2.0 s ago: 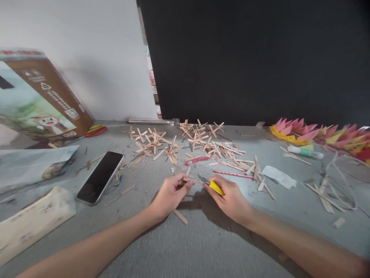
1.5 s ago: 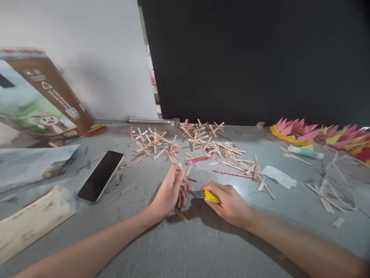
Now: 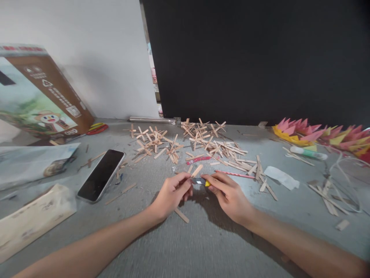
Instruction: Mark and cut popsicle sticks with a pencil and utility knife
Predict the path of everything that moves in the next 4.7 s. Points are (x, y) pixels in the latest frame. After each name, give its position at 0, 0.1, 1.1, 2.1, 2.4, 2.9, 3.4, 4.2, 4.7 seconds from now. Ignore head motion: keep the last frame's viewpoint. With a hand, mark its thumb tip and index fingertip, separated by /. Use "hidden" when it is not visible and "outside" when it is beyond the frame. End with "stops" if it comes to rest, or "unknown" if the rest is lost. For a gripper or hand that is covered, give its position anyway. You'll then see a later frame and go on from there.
left hand: (192, 179)/(193, 187) (193, 179)/(193, 187) (194, 179)/(194, 188) (197, 182)/(198, 191) (196, 182)/(196, 192) (196, 184)/(200, 190) (196, 185)/(197, 194) (198, 188)/(193, 199) (200, 188)/(192, 200)

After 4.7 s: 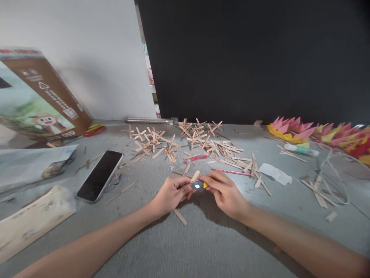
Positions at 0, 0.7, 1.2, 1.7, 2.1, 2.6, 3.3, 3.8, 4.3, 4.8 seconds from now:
wooden popsicle stick: (194, 178) (193, 179) (193, 178) (193, 179) (193, 179) (193, 180) (195, 179) (194, 180) (187, 171) (187, 168)
left hand: (197, 185)/(190, 197) (192, 184)/(187, 198) (189, 183)/(187, 196) (188, 186)/(188, 196) (188, 184)/(187, 197) (190, 184)/(187, 196) (189, 185)/(189, 197) (188, 185)/(188, 196) (189, 176)/(186, 189) (188, 173)/(187, 174)

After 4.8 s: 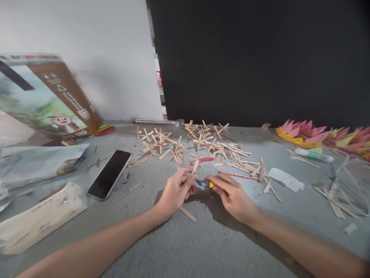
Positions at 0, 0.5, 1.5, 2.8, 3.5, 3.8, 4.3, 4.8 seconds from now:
wooden popsicle stick: (194, 169) (192, 169) (192, 180) (189, 170) (191, 169) stops
left hand: (195, 175)/(193, 175) (194, 173)/(191, 178) (201, 183)/(195, 191) (190, 175)/(194, 172) (194, 179)/(193, 172) (195, 179)/(193, 173) (194, 179)/(194, 171) (192, 179)/(195, 174)

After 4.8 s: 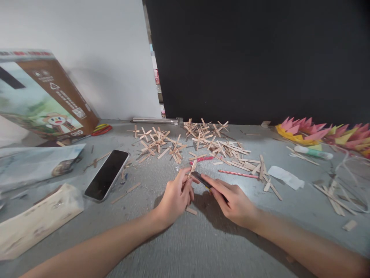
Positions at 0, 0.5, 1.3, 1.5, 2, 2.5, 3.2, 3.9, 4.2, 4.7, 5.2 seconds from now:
yellow and black utility knife: (208, 185) (208, 190) (210, 198) (211, 200) (213, 195) (212, 192) (214, 190) stops
wooden popsicle stick: (191, 211) (191, 211) (191, 211) (191, 211) (191, 211) (191, 211) (191, 211) (190, 208) (191, 208) (190, 205) (189, 203)
left hand: (192, 179)/(195, 174) (190, 180)/(195, 173) (193, 179)/(194, 173) (193, 179)/(194, 173) (194, 174)/(188, 172) (195, 172)/(190, 180) (194, 174)/(192, 178) (191, 175)/(194, 183) (192, 176)/(195, 184) (191, 177)/(195, 182) (190, 178)/(192, 186)
right hand: (214, 192)/(202, 176) (214, 197)/(201, 179) (208, 198)/(200, 182) (208, 196)/(199, 181) (212, 194)/(203, 176) (210, 192)/(203, 176) (213, 196)/(204, 175) stops

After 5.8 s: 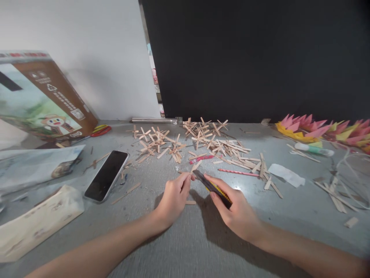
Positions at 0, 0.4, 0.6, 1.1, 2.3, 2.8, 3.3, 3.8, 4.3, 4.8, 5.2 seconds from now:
yellow and black utility knife: (214, 189) (215, 189) (215, 190) (213, 189) (219, 179) (214, 201) (221, 178) (223, 183) (222, 179) (221, 173) (216, 181)
wooden popsicle stick: (194, 168) (195, 168) (195, 168) (194, 168) (199, 183) (193, 183) (188, 171) (195, 179) (199, 197) (204, 188) (192, 169)
wooden popsicle stick: (190, 202) (190, 202) (190, 202) (190, 202) (190, 202) (190, 207) (191, 211) (190, 216) (190, 219) (188, 213) (188, 213)
left hand: (191, 177)/(193, 185) (191, 177)/(193, 184) (192, 178)/(193, 186) (192, 175)/(193, 184) (201, 183)/(194, 196) (208, 187)/(202, 190) (194, 174)/(193, 186) (198, 179)/(188, 192) (207, 191)/(188, 205) (202, 191)/(196, 203) (187, 172)/(182, 186)
right hand: (214, 194)/(204, 176) (215, 192)/(204, 175) (215, 194)/(204, 174) (210, 190)/(202, 177) (211, 184)/(215, 191) (209, 200)/(209, 202) (218, 182)/(214, 176) (215, 186)/(212, 176) (213, 186)/(215, 186) (213, 178)/(216, 182) (216, 186)/(207, 175)

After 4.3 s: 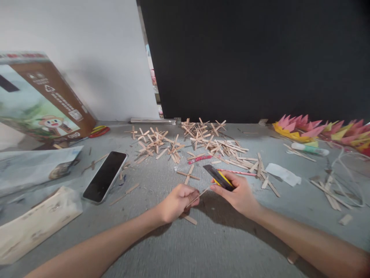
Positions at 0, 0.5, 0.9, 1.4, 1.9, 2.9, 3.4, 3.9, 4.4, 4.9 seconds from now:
yellow and black utility knife: (220, 178) (219, 173) (214, 181) (209, 182) (208, 186) (207, 189) (206, 188) (203, 194) stops
wooden popsicle stick: (198, 197) (202, 188) (191, 169) stops
left hand: (205, 191)/(187, 205) (201, 191)/(194, 203) (185, 172)/(181, 186) (187, 175)/(183, 188) (185, 183)/(185, 188) (183, 181)/(187, 187) (183, 181)/(187, 187) (182, 179)/(186, 184) stops
right hand: (211, 185)/(214, 186) (212, 178)/(214, 182) (214, 185)/(205, 175) (215, 187)/(202, 174) (213, 191)/(203, 176) (207, 189)/(201, 179) (208, 190)/(203, 180) (201, 195)/(199, 179) (199, 199)/(199, 181) (200, 198)/(201, 180)

